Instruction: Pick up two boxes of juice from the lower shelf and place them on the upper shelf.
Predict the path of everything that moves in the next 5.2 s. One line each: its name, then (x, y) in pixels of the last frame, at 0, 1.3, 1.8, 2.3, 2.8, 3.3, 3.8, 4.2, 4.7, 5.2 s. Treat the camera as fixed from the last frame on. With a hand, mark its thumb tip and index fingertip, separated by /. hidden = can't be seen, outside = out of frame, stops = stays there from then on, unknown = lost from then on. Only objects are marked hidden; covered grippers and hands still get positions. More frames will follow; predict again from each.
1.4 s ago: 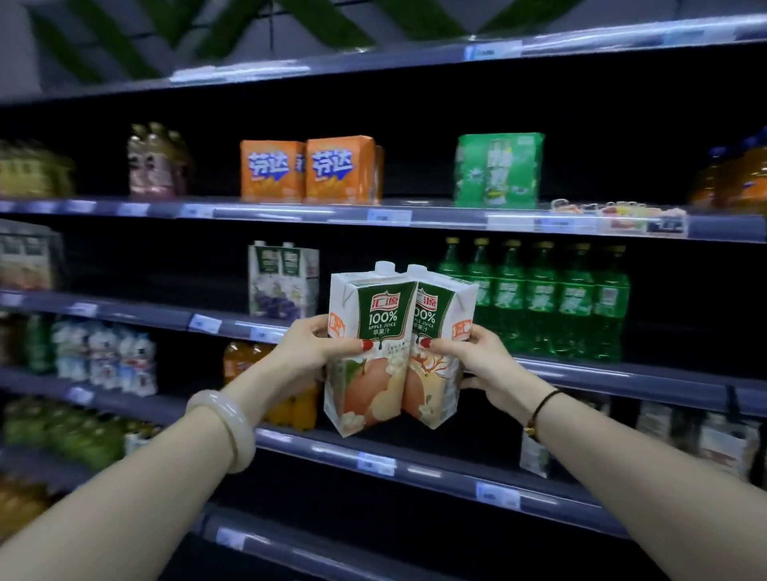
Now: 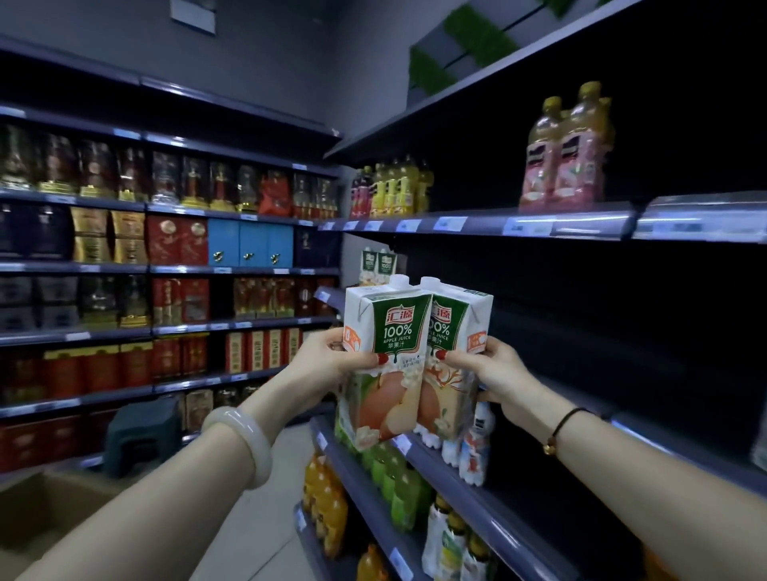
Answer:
apple juice carton: (381, 363) (385, 279) (401, 282) (402, 286) (405, 287) (405, 285) (405, 285) hidden hidden hidden
apple juice carton: (453, 359) (424, 286) (435, 293) (435, 294) (435, 292) (435, 292) (435, 292) hidden hidden hidden
left hand: (381, 362)/(379, 344) (387, 280)/(388, 274) (404, 278)/(406, 276) (407, 281)/(404, 279) (406, 288)/(409, 284) (388, 308)/(393, 311) (405, 396)/(409, 397) (486, 471)/(497, 473) outside unknown
right hand: (440, 356)/(449, 344) (413, 281)/(423, 277) (425, 286)/(434, 286) (425, 284)/(437, 286) (431, 300)/(448, 306) (412, 325)/(418, 326) (424, 423)/(432, 430) (509, 518)/(526, 536) outside unknown

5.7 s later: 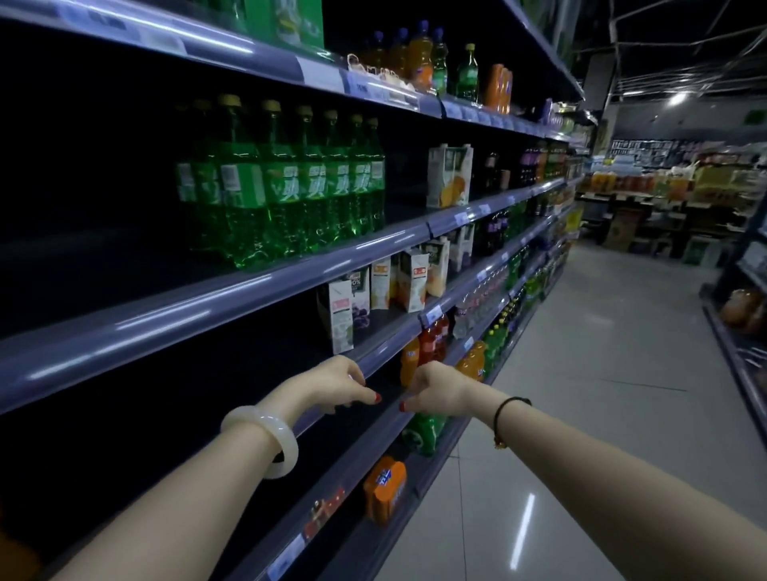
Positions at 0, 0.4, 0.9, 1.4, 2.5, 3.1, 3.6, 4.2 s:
grape juice carton: (338, 315) (338, 315) (338, 315) (338, 315) (341, 314) (360, 311) (361, 312) (371, 304)
grape juice carton: (360, 297) (360, 297) (360, 297) (360, 297) (368, 293) (381, 295) (387, 292) (401, 290)
left hand: (380, 397)/(367, 391) (403, 341)/(391, 343) (403, 327)/(393, 333) (361, 324)/(354, 325) (345, 309)/(327, 311) (366, 316)/(348, 312) (357, 300)/(342, 299) (377, 301)/(357, 296)
right hand: (399, 403)/(409, 396) (427, 345)/(435, 345) (430, 303)/(436, 303) (390, 304)/(387, 300) (357, 290)/(354, 281) (378, 296)/(364, 290) (378, 284)/(365, 278) (391, 290)/(386, 278)

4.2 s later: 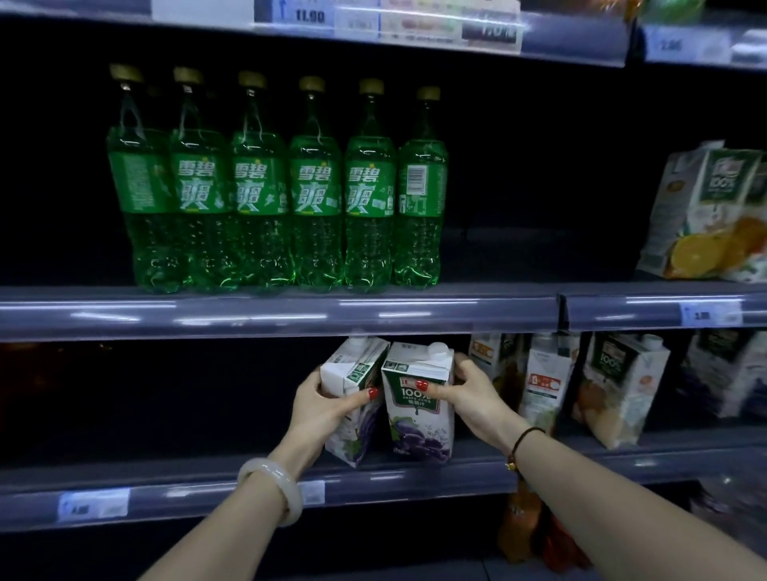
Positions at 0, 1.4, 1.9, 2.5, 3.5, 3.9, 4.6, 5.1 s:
grape juice carton: (354, 399) outside hidden outside outside outside outside outside
grape juice carton: (419, 401) (281, 523) outside outside outside outside outside (1, 206)
left hand: (373, 397)/(352, 376) outside unknown
right hand: (419, 390)/(431, 366) (273, 402)/(307, 346) outside outside outside outside outside/(23, 162) outside/(32, 240)

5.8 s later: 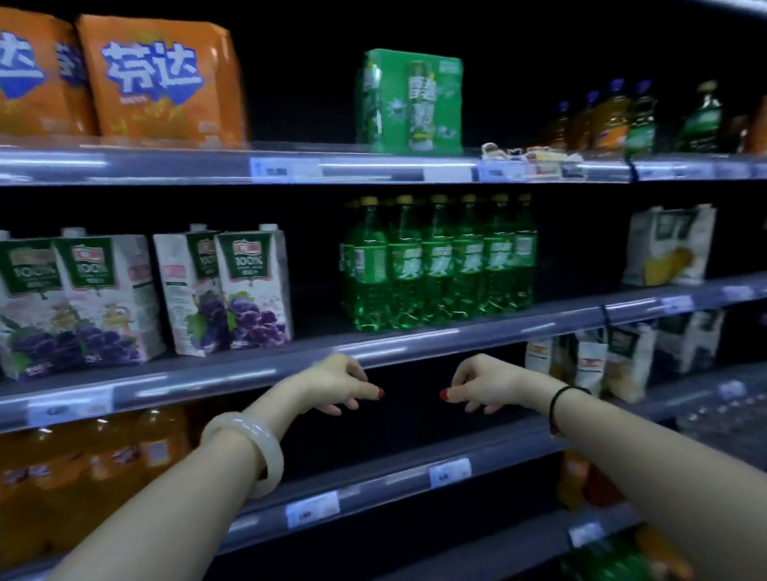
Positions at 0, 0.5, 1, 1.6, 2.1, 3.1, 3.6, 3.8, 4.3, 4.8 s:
apple juice carton: (588, 362) (588, 362) (588, 362) (588, 362) (595, 368) (579, 373) (600, 366) (613, 369) (671, 378) outside
apple juice carton: (629, 359) (629, 359) (629, 359) (629, 359) (632, 360) (619, 365) (630, 362) (640, 361) (694, 369) outside
left hand: (382, 390)/(370, 385) (591, 429)/(571, 426) (629, 389)/(617, 386) (640, 384)/(625, 383) (620, 372)/(609, 364) (604, 355)/(586, 351) (628, 362)/(615, 356) (641, 355)/(620, 347) (715, 361)/(674, 351) outside
right hand: (440, 392)/(452, 392) (658, 433)/(668, 438) (688, 392)/(686, 385) (684, 370)/(683, 367) (656, 368)/(659, 364) (624, 349)/(622, 347) (640, 350)/(636, 347) (651, 344)/(645, 340) (712, 352)/(699, 346) outside

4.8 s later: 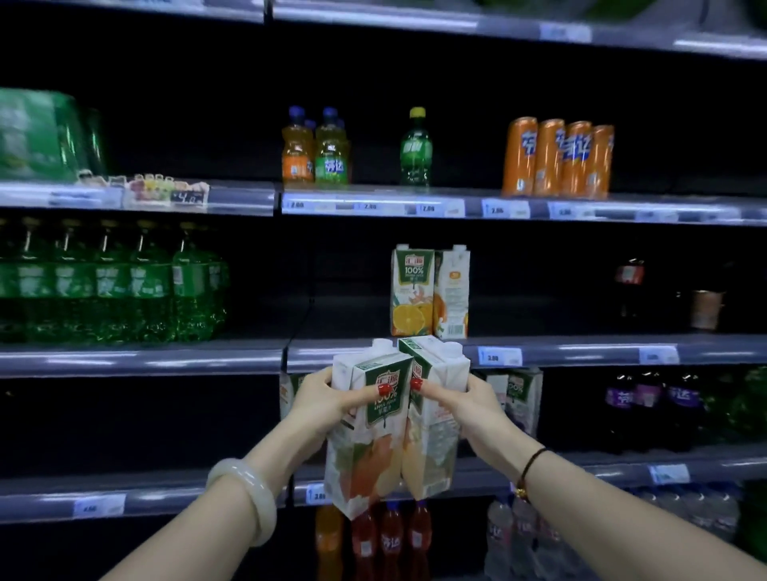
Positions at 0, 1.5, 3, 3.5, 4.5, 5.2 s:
apple juice carton: (368, 428) outside outside outside outside outside
apple juice carton: (433, 416) outside outside outside outside outside
left hand: (383, 396)/(370, 381) outside outside outside outside outside
right hand: (414, 386)/(420, 376) outside outside outside outside outside

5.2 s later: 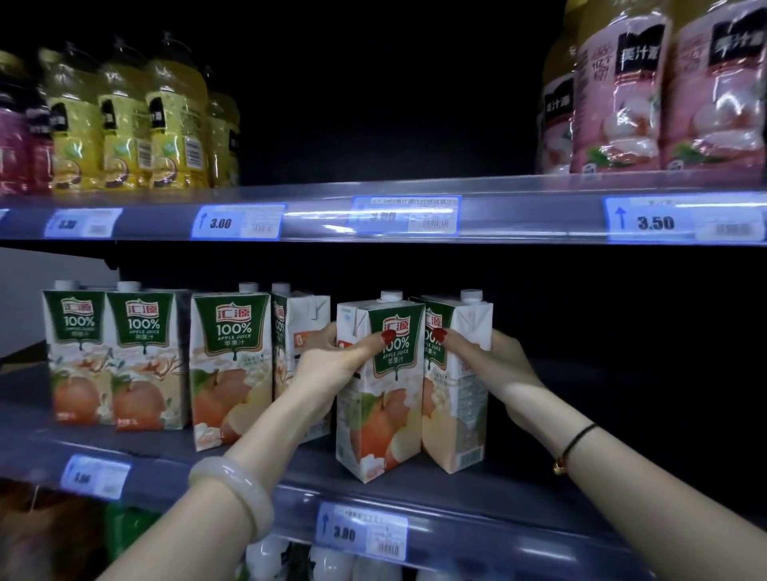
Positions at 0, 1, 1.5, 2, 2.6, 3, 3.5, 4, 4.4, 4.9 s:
left hand: (391, 336)/(362, 327) (488, 483)/(467, 472) outside unknown
right hand: (441, 333)/(445, 334) (654, 507)/(657, 512) outside unknown

